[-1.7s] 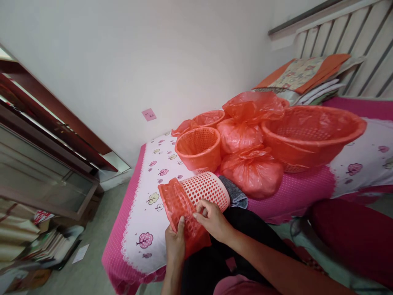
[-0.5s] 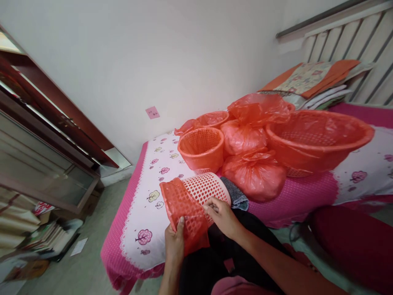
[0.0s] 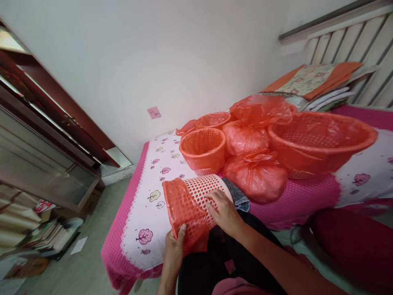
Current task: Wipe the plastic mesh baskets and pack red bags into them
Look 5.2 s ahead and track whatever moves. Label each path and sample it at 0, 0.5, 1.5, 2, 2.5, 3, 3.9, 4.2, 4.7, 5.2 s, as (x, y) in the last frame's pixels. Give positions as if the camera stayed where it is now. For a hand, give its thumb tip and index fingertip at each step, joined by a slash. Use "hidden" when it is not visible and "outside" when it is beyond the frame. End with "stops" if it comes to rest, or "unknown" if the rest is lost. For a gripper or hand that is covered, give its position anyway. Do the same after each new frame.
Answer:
left hand: (187, 223)/(189, 231) (177, 219)/(172, 207) (186, 210)/(188, 208) (186, 213)/(188, 208) (186, 214)/(188, 209) (186, 214)/(188, 210) (186, 215)/(188, 210) (186, 214)/(189, 212) (185, 211)/(188, 205) (191, 220)/(188, 224)
right hand: (210, 204)/(205, 201) (211, 206)/(204, 200) (197, 221)/(198, 210) (206, 211)/(207, 219) (205, 215)/(207, 219) (208, 219)/(212, 225) (206, 216)/(207, 215) (207, 226)/(210, 225) (203, 228)/(210, 228) (200, 224)/(206, 223)

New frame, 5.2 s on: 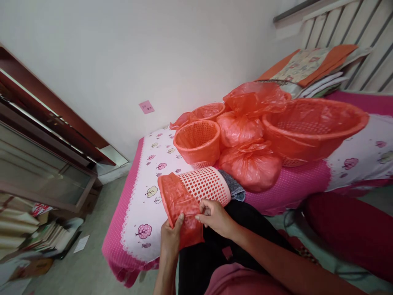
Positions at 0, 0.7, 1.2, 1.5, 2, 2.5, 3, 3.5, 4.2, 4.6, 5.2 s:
red plastic bag liner: (181, 209) (180, 209) (181, 209) (181, 210) (179, 214) (172, 211) (176, 210) (180, 211) (183, 210) stops
left hand: (186, 214)/(184, 218) (185, 212)/(186, 216) (186, 216)/(188, 219) (184, 224)/(179, 218) (171, 190)/(169, 193) (165, 201)/(169, 206) (175, 207)/(179, 209) (176, 209)/(180, 210) (177, 210)/(180, 214) (178, 215)/(182, 215) (179, 216)/(182, 216)
right hand: (195, 217)/(202, 215) (197, 217)/(200, 215) (199, 203)/(198, 200) (202, 201)/(194, 194) (206, 214)/(196, 206) (199, 216)/(195, 204) (192, 216)/(183, 207) (200, 205)/(198, 204) (203, 201)/(202, 201) (199, 190)/(199, 194) (200, 190)/(201, 192)

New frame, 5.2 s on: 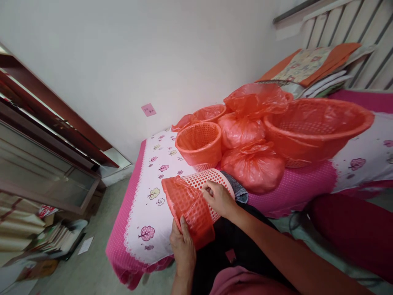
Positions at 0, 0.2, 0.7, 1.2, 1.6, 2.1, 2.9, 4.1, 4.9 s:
red plastic bag liner: (187, 211) (188, 211) (187, 211) (188, 210) (186, 211) (185, 212) (182, 218) (185, 217) (186, 214)
left hand: (182, 217)/(185, 218) (183, 219)/(185, 219) (182, 218)/(185, 220) (181, 219)/(186, 224) (179, 219)/(183, 219) (170, 210)/(161, 201) (170, 201)/(175, 205) (175, 215)/(179, 215) (175, 213)/(178, 213)
right hand: (203, 191)/(203, 194) (198, 192)/(200, 193) (200, 195)/(201, 194) (203, 196)/(203, 195) (202, 199)/(202, 198) (201, 202)/(201, 202) (201, 216)/(204, 217) (206, 204)/(204, 206) (200, 208)/(205, 211)

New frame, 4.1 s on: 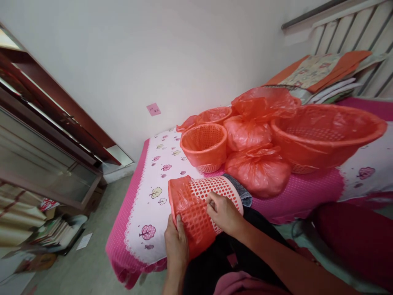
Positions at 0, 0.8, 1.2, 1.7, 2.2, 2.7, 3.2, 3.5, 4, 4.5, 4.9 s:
pink plastic mesh basket: (204, 209) (204, 208) (204, 209) (203, 209) (204, 209) (204, 210) (204, 210) (204, 207) (201, 201) stops
left hand: (179, 215)/(183, 214) (179, 213)/(181, 212) (181, 213)/(182, 212) (180, 214)/(182, 211) (181, 212)/(181, 210) (180, 214)/(180, 211) (176, 182)/(180, 189) (183, 188)/(181, 193) (189, 205)/(189, 206) (189, 206)/(190, 211) (190, 209)/(190, 214)
right hand: (210, 206)/(209, 207) (204, 209)/(209, 213) (206, 202)/(205, 200) (214, 194)/(212, 197) (207, 205)/(198, 197) (203, 209)/(200, 202) (203, 214)/(200, 207) (205, 218)/(201, 212) (197, 212)/(200, 205) (207, 205)/(206, 206) (206, 199)/(204, 201)

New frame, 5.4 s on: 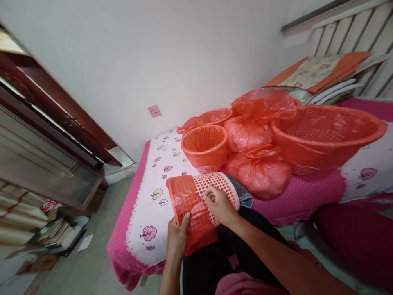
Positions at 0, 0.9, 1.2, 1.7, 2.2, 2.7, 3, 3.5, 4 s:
left hand: (192, 212)/(192, 215) (192, 216)/(192, 222) (193, 215)/(194, 219) (193, 215)/(193, 221) (193, 214)/(191, 222) (193, 214)/(191, 223) (193, 215)/(191, 222) (193, 215)/(191, 222) (187, 195)/(185, 196)
right hand: (203, 197)/(204, 199) (199, 191)/(203, 189) (197, 197)/(200, 196) (201, 199)/(203, 201) (205, 206)/(206, 208) (195, 194)/(199, 199) (198, 192)/(200, 193) (201, 193)/(198, 191) (223, 200)/(218, 193)

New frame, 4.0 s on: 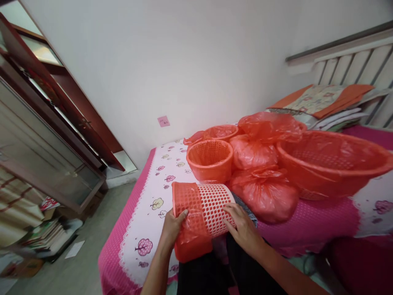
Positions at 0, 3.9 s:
right hand: (227, 218)/(222, 210) (217, 216)/(212, 202)

